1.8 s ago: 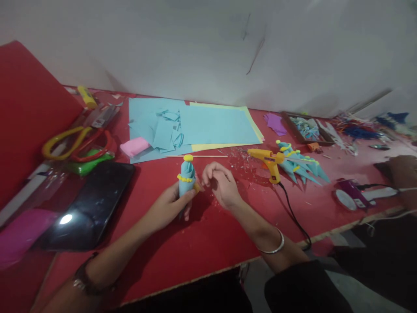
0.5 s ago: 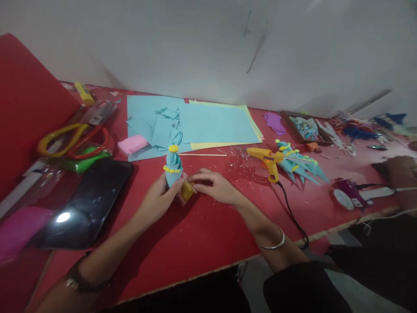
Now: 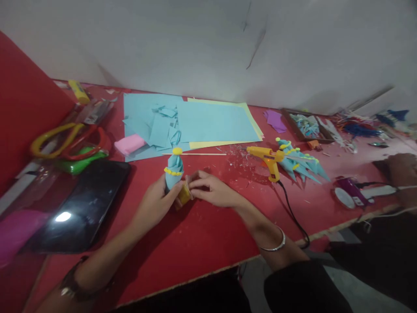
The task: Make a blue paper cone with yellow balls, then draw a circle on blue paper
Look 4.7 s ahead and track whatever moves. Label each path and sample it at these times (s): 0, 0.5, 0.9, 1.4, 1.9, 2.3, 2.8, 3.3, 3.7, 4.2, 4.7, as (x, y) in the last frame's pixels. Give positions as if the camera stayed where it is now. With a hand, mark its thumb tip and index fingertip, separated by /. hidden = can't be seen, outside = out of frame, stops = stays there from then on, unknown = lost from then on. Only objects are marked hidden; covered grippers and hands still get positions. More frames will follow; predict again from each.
blue paper cone with yellow balls: (174, 172) (180, 174) (176, 172) (168, 167) (167, 167) (166, 165) (163, 164) (162, 165) (163, 166) (168, 168) (163, 166)
plastic bag of yellow clay: (184, 194) (186, 202) (182, 211) (179, 202) (176, 200) (175, 200) (178, 202) stops
left hand: (182, 181)/(180, 188) (186, 184)/(182, 189) (182, 181)/(178, 190) (176, 175)/(170, 186) (173, 175)/(168, 184) (171, 175)/(166, 184) (170, 172)/(165, 182) (173, 176)/(169, 189) (175, 177)/(169, 191) (183, 189)/(175, 193) (175, 181)/(170, 186)
right hand: (190, 193)/(187, 198) (192, 206)/(190, 209) (187, 208)/(188, 208) (195, 184)/(195, 186) (189, 190)/(184, 185) (196, 180)/(192, 176) (201, 168)/(201, 173) (201, 172)/(198, 166) (200, 168)/(199, 168) (197, 175)/(199, 177) (200, 169)/(196, 171)

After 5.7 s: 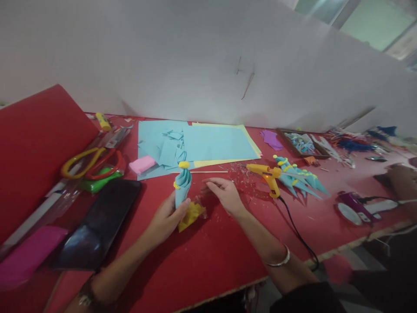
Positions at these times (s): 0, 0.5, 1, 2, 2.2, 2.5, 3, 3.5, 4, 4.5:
blue paper cone with yellow balls: (182, 185) (183, 185) (183, 185) (184, 186) (184, 186) (185, 186) (186, 187) (195, 190) stops
left hand: (189, 200)/(184, 210) (189, 200)/(183, 208) (190, 199)/(184, 209) (190, 200)/(186, 208) (190, 200)/(187, 208) (190, 199)/(186, 208) (191, 201)/(188, 207) (197, 202)/(198, 204) (198, 203)/(200, 201) (197, 202)/(200, 201)
right hand: (207, 183)/(204, 184) (210, 181)/(206, 184) (208, 183)/(208, 183) (210, 182)/(209, 179) (215, 176)/(209, 180) (212, 179)/(209, 178) (218, 175)/(211, 173) (199, 200)/(187, 197) (201, 193)/(191, 186) (201, 192)/(193, 187)

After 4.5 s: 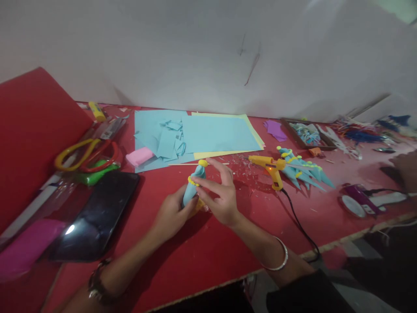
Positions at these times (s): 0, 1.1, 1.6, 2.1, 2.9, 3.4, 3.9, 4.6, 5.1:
blue paper cone with yellow balls: (194, 183) (194, 183) (186, 179) (186, 178) (187, 180) (188, 180) stops
left hand: (196, 195)/(199, 193) (197, 197)/(197, 198) (190, 190)/(188, 198) (188, 190)/(187, 195) (188, 191)/(186, 196) (189, 192)/(187, 195) stops
right hand: (200, 185)/(191, 180) (201, 185)/(195, 180) (208, 185)/(204, 184) (203, 213)/(201, 205) (200, 203)/(199, 206) (218, 169)/(212, 167) (212, 175)/(212, 174) (220, 165)/(217, 171) (220, 165)/(218, 166)

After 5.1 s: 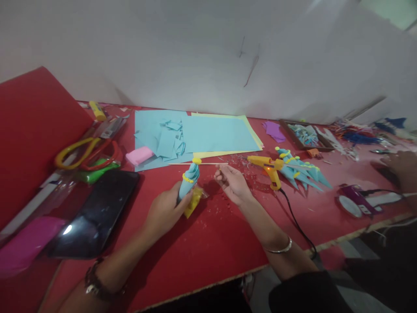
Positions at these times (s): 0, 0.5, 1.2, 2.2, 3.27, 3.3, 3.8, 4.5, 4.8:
right hand: (219, 164)/(217, 166) (219, 165)/(214, 168) (217, 167)/(216, 165) (213, 170)/(210, 166) (214, 170)/(209, 168) (215, 169)/(210, 168) (215, 168)/(211, 171) (213, 170)/(209, 169) (212, 172)/(209, 168)

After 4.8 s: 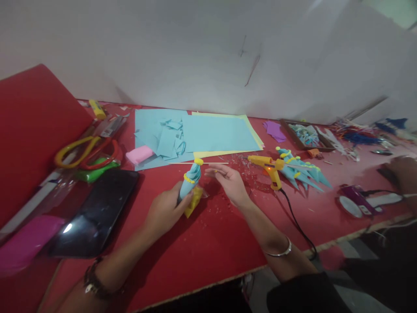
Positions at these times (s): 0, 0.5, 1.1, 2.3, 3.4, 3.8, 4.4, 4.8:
blue paper cone with yellow balls: (190, 180) (190, 180) (190, 180) (191, 181) (192, 182) (192, 182) (190, 182) (179, 178)
left hand: (190, 192)/(188, 190) (190, 192)/(188, 191) (189, 192)/(188, 190) (193, 194)/(191, 200) (194, 195)/(193, 202) (194, 195)/(195, 199) (193, 195)/(194, 198) (186, 187)/(183, 200)
right hand: (213, 171)/(209, 167) (210, 173)/(208, 173) (213, 170)/(206, 172) (211, 174)/(207, 172) (196, 185)/(192, 183) (194, 185)/(192, 183) (197, 184)/(193, 182) (208, 186)/(202, 185)

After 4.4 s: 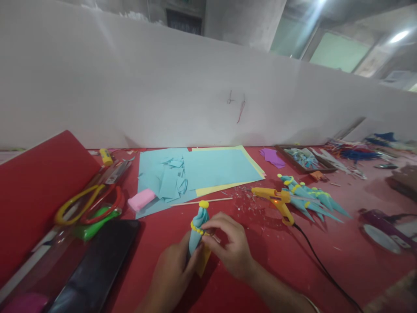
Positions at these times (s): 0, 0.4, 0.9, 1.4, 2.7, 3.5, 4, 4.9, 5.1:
blue paper cone with yellow balls: (197, 229) (186, 225) (192, 226) (194, 233) hidden (181, 219) stops
plastic bag of yellow clay: (204, 260) (200, 252) (198, 258) (201, 260) (187, 263) (187, 254) stops
left hand: (201, 244)/(202, 248) (193, 236)/(191, 252) (196, 238)/(197, 246) (199, 242)/(199, 246) unknown
right hand: (205, 234)/(201, 231) (217, 230)/(210, 229) (211, 239)/(206, 250) (202, 245)/(198, 246) (199, 248)/(197, 247) (198, 245)/(199, 240) (197, 241)/(196, 236) (197, 244)/(196, 248) (196, 250)/(198, 258)

